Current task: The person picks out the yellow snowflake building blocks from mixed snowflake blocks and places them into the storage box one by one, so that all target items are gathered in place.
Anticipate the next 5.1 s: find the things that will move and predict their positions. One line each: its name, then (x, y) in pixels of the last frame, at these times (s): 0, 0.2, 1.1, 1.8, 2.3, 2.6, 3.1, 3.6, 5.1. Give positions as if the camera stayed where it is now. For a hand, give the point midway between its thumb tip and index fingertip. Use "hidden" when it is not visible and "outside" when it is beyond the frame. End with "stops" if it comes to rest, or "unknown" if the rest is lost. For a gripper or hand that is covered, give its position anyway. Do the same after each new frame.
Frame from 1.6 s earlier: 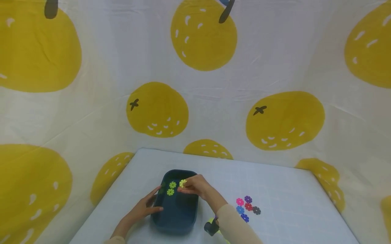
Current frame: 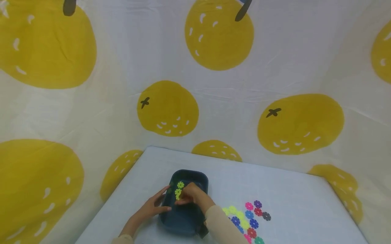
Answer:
right hand: (179, 197) (179, 197) (177, 194) (176, 200) (178, 200) (179, 198) (179, 192) (187, 187) (234, 201)

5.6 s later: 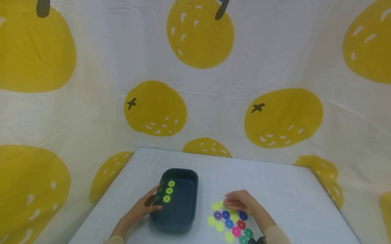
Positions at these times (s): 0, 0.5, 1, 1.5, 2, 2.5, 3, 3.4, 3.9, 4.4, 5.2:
yellow snowflake block: (222, 204) (222, 204) (222, 204) (222, 204) (223, 204) (225, 204) (227, 203) (227, 198) (224, 196) (220, 195) (209, 187)
right hand: (226, 199) (226, 202) (224, 205) (221, 206) (222, 206) (223, 208) (223, 207) (226, 202) (222, 197) (219, 195) (207, 187)

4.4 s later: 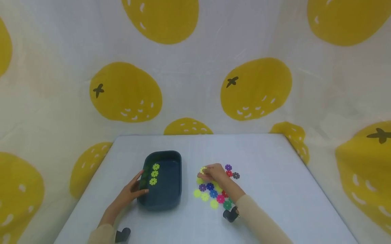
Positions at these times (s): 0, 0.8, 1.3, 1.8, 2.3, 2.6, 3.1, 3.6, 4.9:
yellow snowflake block: (203, 170) (191, 165) (174, 164) (160, 169) (155, 174) (155, 176) (155, 180) (156, 182) (152, 189)
right hand: (203, 170) (190, 164) (172, 164) (158, 170) (154, 174) (154, 176) (154, 181) (157, 184) (157, 186)

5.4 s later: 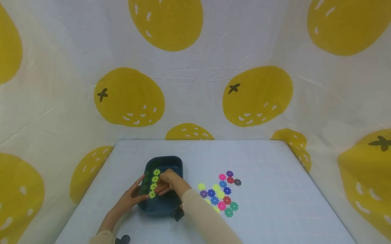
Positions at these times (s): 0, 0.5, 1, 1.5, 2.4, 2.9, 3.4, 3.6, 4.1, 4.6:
right hand: (156, 187) (155, 177) (174, 169) (203, 172) (218, 186) (215, 189) (215, 189) (215, 189) (215, 191) (217, 192)

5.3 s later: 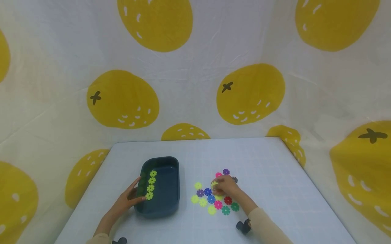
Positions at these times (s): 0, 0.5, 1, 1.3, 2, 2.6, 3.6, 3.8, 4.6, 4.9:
yellow snowflake block: (214, 184) (213, 182) (210, 176) (206, 175) (193, 174) (180, 178) (165, 184) (162, 185) (153, 194) (151, 199)
right hand: (212, 187) (213, 183) (211, 176) (206, 174) (191, 175) (178, 179) (161, 185) (159, 186) (150, 192) (148, 200)

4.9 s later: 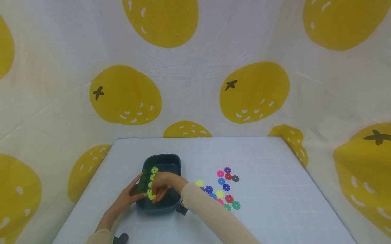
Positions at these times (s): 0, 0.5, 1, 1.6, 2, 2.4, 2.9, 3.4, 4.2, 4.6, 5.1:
yellow snowflake block: (152, 195) (151, 202) (150, 207) stops
right hand: (150, 196) (149, 202) (151, 204) (155, 190) (167, 171) (189, 164) (197, 177) (197, 183) (198, 186) stops

